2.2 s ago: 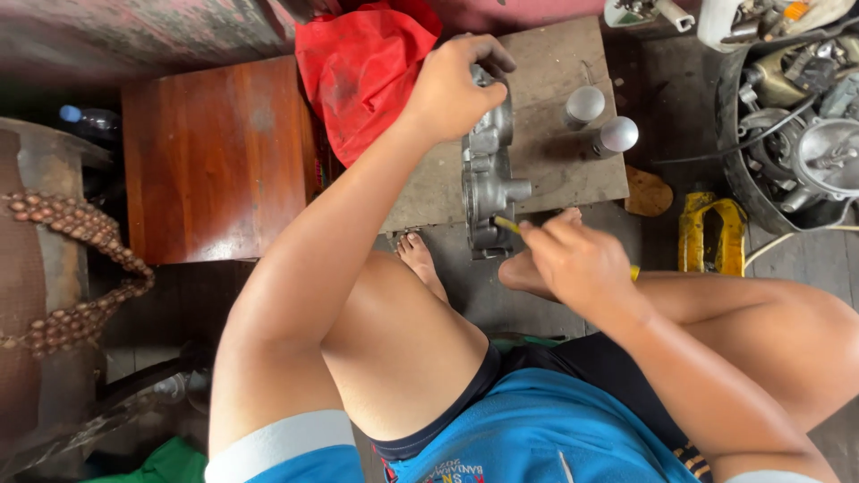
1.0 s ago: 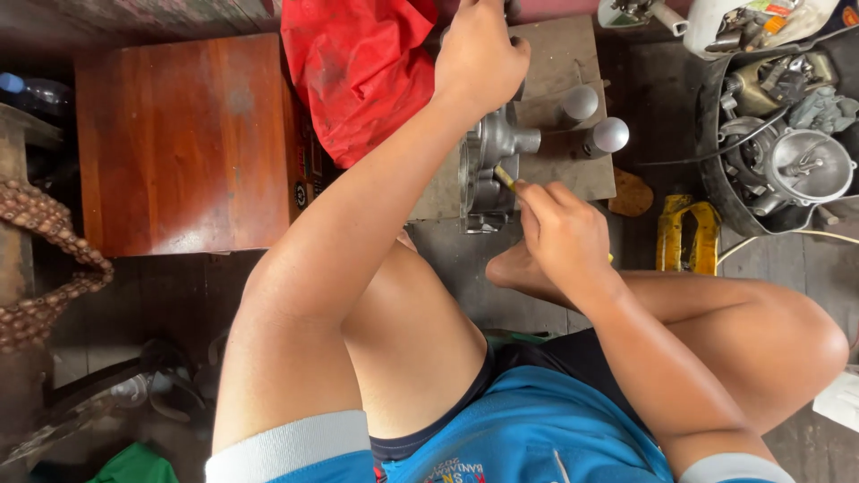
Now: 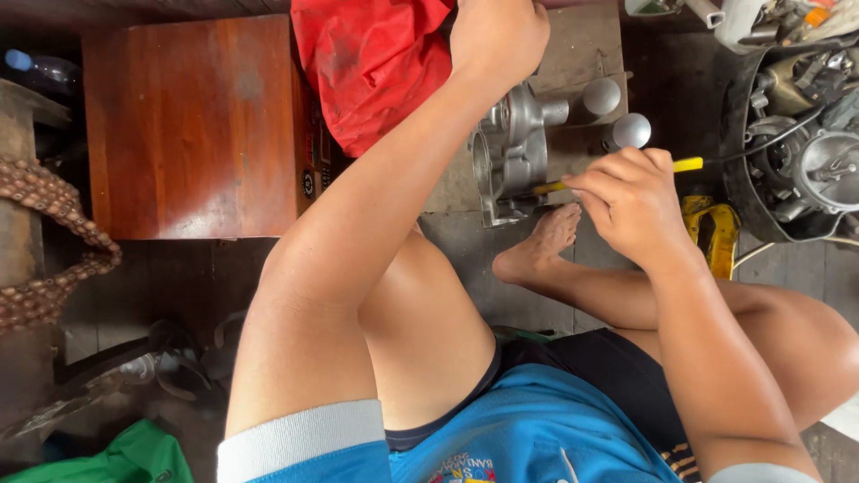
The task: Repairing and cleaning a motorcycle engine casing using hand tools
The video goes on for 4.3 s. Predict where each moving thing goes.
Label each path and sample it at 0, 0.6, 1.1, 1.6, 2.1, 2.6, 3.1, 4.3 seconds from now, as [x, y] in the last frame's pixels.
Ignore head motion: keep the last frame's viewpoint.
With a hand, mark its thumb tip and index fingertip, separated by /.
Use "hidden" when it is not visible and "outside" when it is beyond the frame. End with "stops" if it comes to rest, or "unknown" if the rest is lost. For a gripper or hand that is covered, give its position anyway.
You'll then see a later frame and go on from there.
grey metal engine casing: [514, 127] [516, 129] [516, 133] [518, 135] [507, 129] [494, 134] [514, 172] [521, 188]
yellow-handled wire brush: [607, 177] [639, 162] [615, 164] [611, 177] [552, 230] [558, 195] [572, 185] [588, 186]
left hand: [525, 5]/[520, 19] [514, 15]/[515, 4] [530, 20]/outside [538, 25]/outside [548, 41]/[564, 11] [544, 53]/[520, 24] [587, 97]/[576, 61] [593, 109]/[597, 82]
right hand: [582, 183]/[567, 186] [590, 166]/[583, 171] [578, 169]/[575, 167] [579, 187]/[574, 184] [544, 227]/[535, 212] [552, 187]/[547, 165] [578, 196]/[555, 176] [589, 189]/[568, 175]

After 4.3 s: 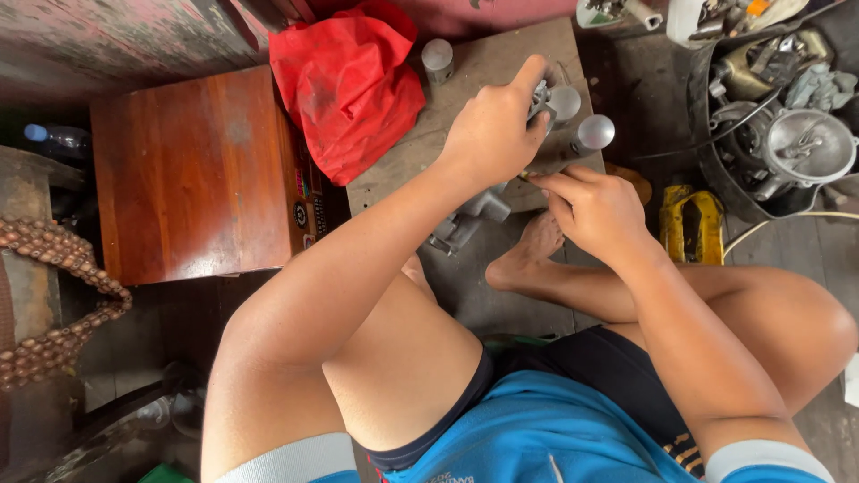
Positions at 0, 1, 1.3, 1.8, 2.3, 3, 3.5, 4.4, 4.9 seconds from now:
grey metal engine casing: [486, 195] [478, 184] [471, 181] [469, 171] [471, 157] [466, 165] [470, 160] [468, 144] [480, 151]
yellow-handled wire brush: [553, 186] [554, 177] [548, 174] [531, 181] [525, 187] [529, 169] [530, 168] [537, 147] [550, 145]
left hand: [540, 115]/[539, 90] [527, 107]/[520, 78] [521, 110]/[520, 82] [522, 100]/[519, 71] [511, 85]/[501, 48] [514, 86]/[507, 57] [510, 80]/[499, 46] [503, 62]/[481, 5] [525, 73]/[521, 38]
right hand: [555, 189]/[532, 178] [548, 186]/[529, 172] [546, 185]/[527, 175] [534, 186]/[515, 174] [525, 192]/[511, 187] [533, 170]/[512, 166] [532, 181]/[514, 168] [536, 153]/[532, 154] [556, 149]/[530, 135]

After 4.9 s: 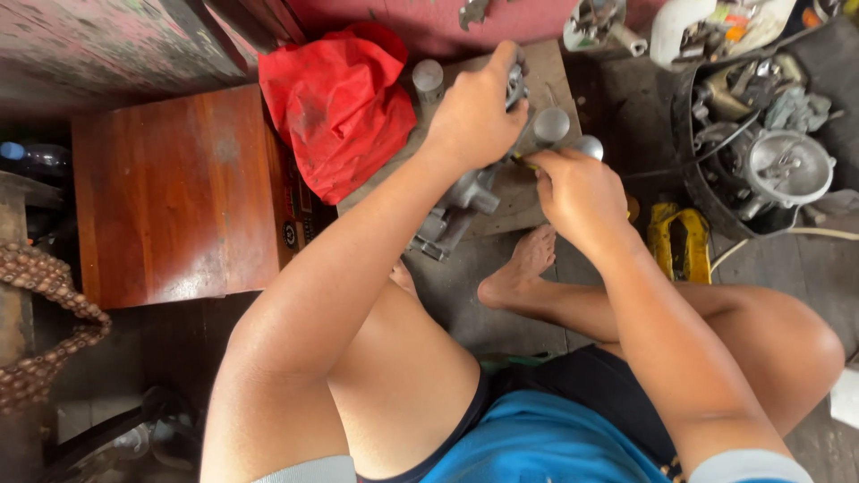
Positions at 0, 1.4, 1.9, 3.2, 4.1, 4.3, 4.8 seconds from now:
yellow-handled wire brush: [544, 172] [534, 203] [540, 241] [529, 242] [520, 240] [516, 240] [537, 246]
left hand: [518, 104]/[514, 70] [520, 105]/[518, 82] [527, 101]/[519, 70] [508, 86]/[494, 22] [499, 85]/[496, 17] [484, 83]/[481, 9] [490, 91]/[439, 16]
right hand: [549, 177]/[523, 162] [538, 210]/[515, 189] [526, 229]/[512, 208] [530, 251]/[508, 229] [519, 247]/[505, 229] [515, 252]/[501, 232] [532, 250]/[529, 232]

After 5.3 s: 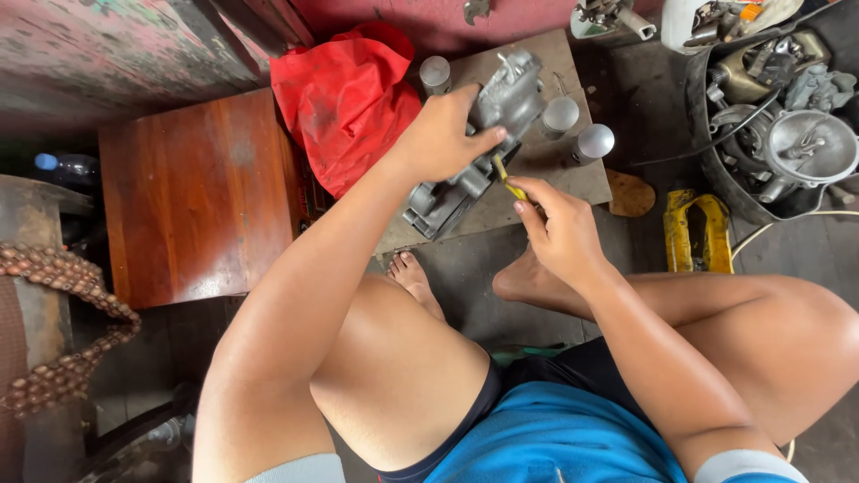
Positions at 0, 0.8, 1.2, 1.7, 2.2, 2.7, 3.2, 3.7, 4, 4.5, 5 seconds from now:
grey metal engine casing: [483, 148] [496, 157] [511, 164] [513, 163] [507, 164] [500, 165] [501, 163] [494, 165] [496, 164] [506, 174] [501, 183]
yellow-handled wire brush: [522, 199] [526, 192] [539, 204] [547, 192] [538, 213] [544, 195] [539, 188] [536, 198] [537, 197] [593, 184] [555, 206]
left hand: [502, 131]/[473, 125] [512, 112]/[493, 137] [530, 121]/[511, 144] [527, 122]/[510, 145] [518, 118]/[502, 142] [510, 120]/[495, 136] [512, 117]/[503, 127] [538, 132]/[491, 107] [535, 135]/[497, 97] [531, 137]/[507, 117] [538, 132]/[510, 115]
right hand: [521, 203]/[510, 183] [521, 195]/[522, 188] [539, 204]/[541, 206] [551, 194]/[556, 202] [535, 211]/[534, 212] [546, 196]/[554, 203] [536, 194]/[543, 197] [528, 200]/[536, 203] [531, 195]/[540, 198] [589, 181]/[582, 167] [546, 193]/[542, 179]

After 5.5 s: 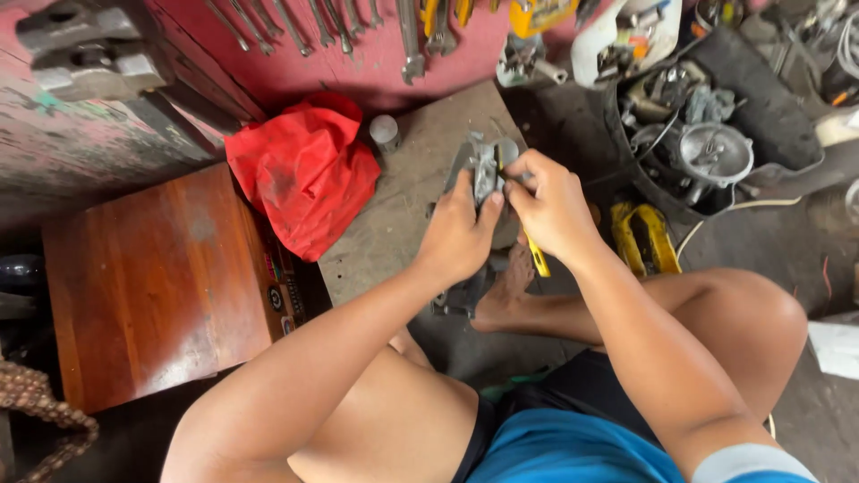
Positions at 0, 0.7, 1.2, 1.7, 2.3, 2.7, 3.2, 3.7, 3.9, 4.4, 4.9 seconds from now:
grey metal engine casing: [472, 221] [463, 234] [446, 239] [441, 225] [447, 220] [444, 210] [440, 216] [404, 205] [402, 203] [434, 213] [430, 210]
yellow-handled wire brush: [522, 217] [513, 207] [507, 261] [531, 245] [512, 213] [499, 215] [477, 211] [517, 240] [508, 247] [505, 242] [492, 232]
left hand: [503, 191]/[468, 169] [485, 197]/[447, 164] [469, 178]/[432, 159] [466, 182]/[429, 154] [477, 171]/[477, 141] [469, 158]/[475, 141] [456, 149]/[436, 137] [422, 151]/[396, 153] [408, 144]/[390, 160] [464, 177]/[428, 191] [464, 171]/[439, 178]
right hand: [511, 188]/[502, 179] [494, 180]/[490, 178] [489, 244]/[481, 240] [523, 235]/[515, 212] [508, 206]/[500, 174] [497, 211]/[488, 187] [474, 206]/[467, 190] [515, 234]/[504, 212] [503, 243]/[495, 221] [476, 256]/[469, 212] [468, 245]/[468, 214]

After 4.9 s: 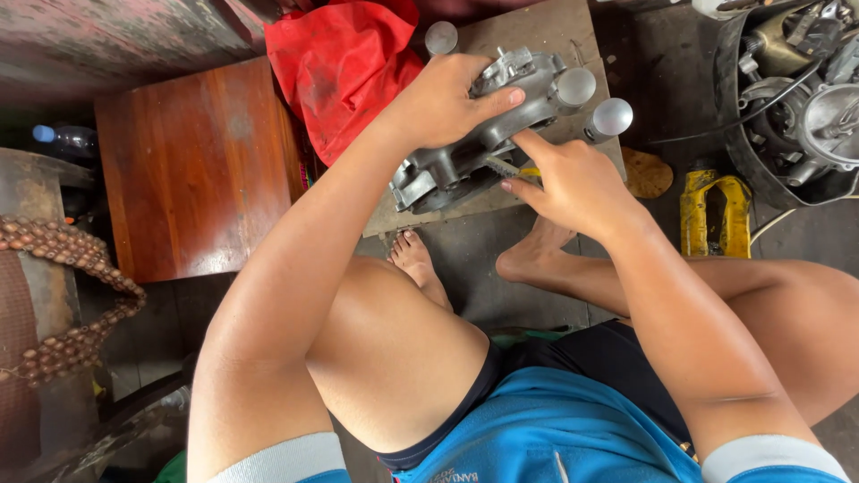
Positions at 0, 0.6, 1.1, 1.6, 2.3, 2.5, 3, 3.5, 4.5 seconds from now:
grey metal engine casing: [472, 138] [464, 126] [462, 104] [466, 120] [501, 142] [505, 142] [500, 145] [461, 117] [457, 146]
yellow-handled wire brush: [540, 174] [522, 168] [540, 236] [552, 191] [560, 165] [573, 147] [548, 164] [558, 213] [564, 148]
left hand: [521, 95]/[491, 100] [508, 81]/[483, 66] [498, 44]/outside [496, 62]/[456, 62] [538, 95]/[499, 106] [540, 95]/[500, 105] [534, 92]/[500, 102] [484, 67]/[449, 56] [403, 81]/[379, 86]
right hand: [509, 186]/[516, 150] [492, 181]/[496, 126] [537, 244]/[527, 226] [550, 194]/[537, 169] [556, 153]/[551, 125] [560, 142]/[558, 115] [547, 145]/[546, 124] [549, 207]/[544, 180] [545, 144]/[557, 161]

